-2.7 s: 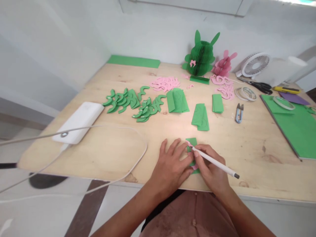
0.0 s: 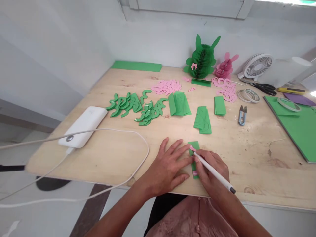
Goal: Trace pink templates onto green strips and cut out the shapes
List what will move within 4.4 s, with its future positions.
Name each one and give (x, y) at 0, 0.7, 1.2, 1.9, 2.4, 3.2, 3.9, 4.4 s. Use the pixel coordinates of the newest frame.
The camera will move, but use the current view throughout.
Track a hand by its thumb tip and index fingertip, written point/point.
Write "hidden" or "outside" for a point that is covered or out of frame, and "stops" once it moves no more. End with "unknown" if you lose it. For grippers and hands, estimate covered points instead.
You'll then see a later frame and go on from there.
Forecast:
white pen: (214, 172) (214, 173) (223, 163) (220, 162) stops

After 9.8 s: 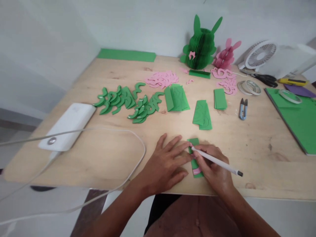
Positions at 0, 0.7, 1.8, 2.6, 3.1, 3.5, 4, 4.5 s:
white pen: (217, 161) (215, 162) (225, 159) (224, 192) stops
right hand: (196, 152)/(194, 151) (197, 153)/(193, 150) (202, 152)/(199, 148) (206, 172)/(197, 161) stops

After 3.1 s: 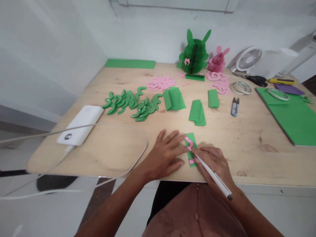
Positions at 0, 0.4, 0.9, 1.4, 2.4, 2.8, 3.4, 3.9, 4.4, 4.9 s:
white pen: (213, 175) (213, 176) (213, 176) (213, 176) (219, 162) (215, 161) (213, 162) (213, 163) (215, 163) (217, 164)
left hand: (182, 163)/(189, 151) (185, 163)/(190, 149) (185, 161)/(190, 150) (188, 161)/(190, 150) stops
right hand: (197, 159)/(189, 150) (197, 159)/(190, 151) (198, 158)/(190, 152) (198, 159)/(191, 151) (197, 155)/(195, 152) (195, 154)/(193, 154) (194, 154)/(192, 153) (195, 154)/(192, 154) (197, 155)/(194, 155) (198, 155)/(196, 156)

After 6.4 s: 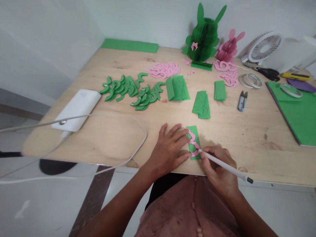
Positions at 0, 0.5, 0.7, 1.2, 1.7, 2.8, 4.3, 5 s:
white pen: (225, 166) (225, 167) (226, 168) (225, 169) (222, 169) (223, 168) (222, 161) (220, 173)
right hand: (203, 153)/(202, 155) (204, 155)/(203, 157) (204, 155)/(203, 157) (203, 157)/(201, 158) (201, 157)/(199, 158) (201, 156)/(199, 157) (200, 152)/(199, 153) (206, 154)/(198, 145)

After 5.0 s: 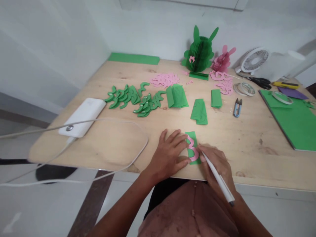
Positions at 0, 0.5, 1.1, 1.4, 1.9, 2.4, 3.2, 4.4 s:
white pen: (217, 176) (213, 178) (210, 176) (209, 175) (212, 173) (212, 173) (213, 175) (213, 176)
pink 3-shaped paper template: (193, 148) (193, 148) (192, 149) (190, 149) (191, 150) (188, 152) stops
left hand: (188, 160)/(189, 148) (186, 153)/(189, 148) (188, 147)/(188, 147) (182, 148)/(182, 150) (185, 150)/(188, 151) (181, 151)/(182, 151) (180, 152)/(184, 151) (182, 149)/(183, 153)

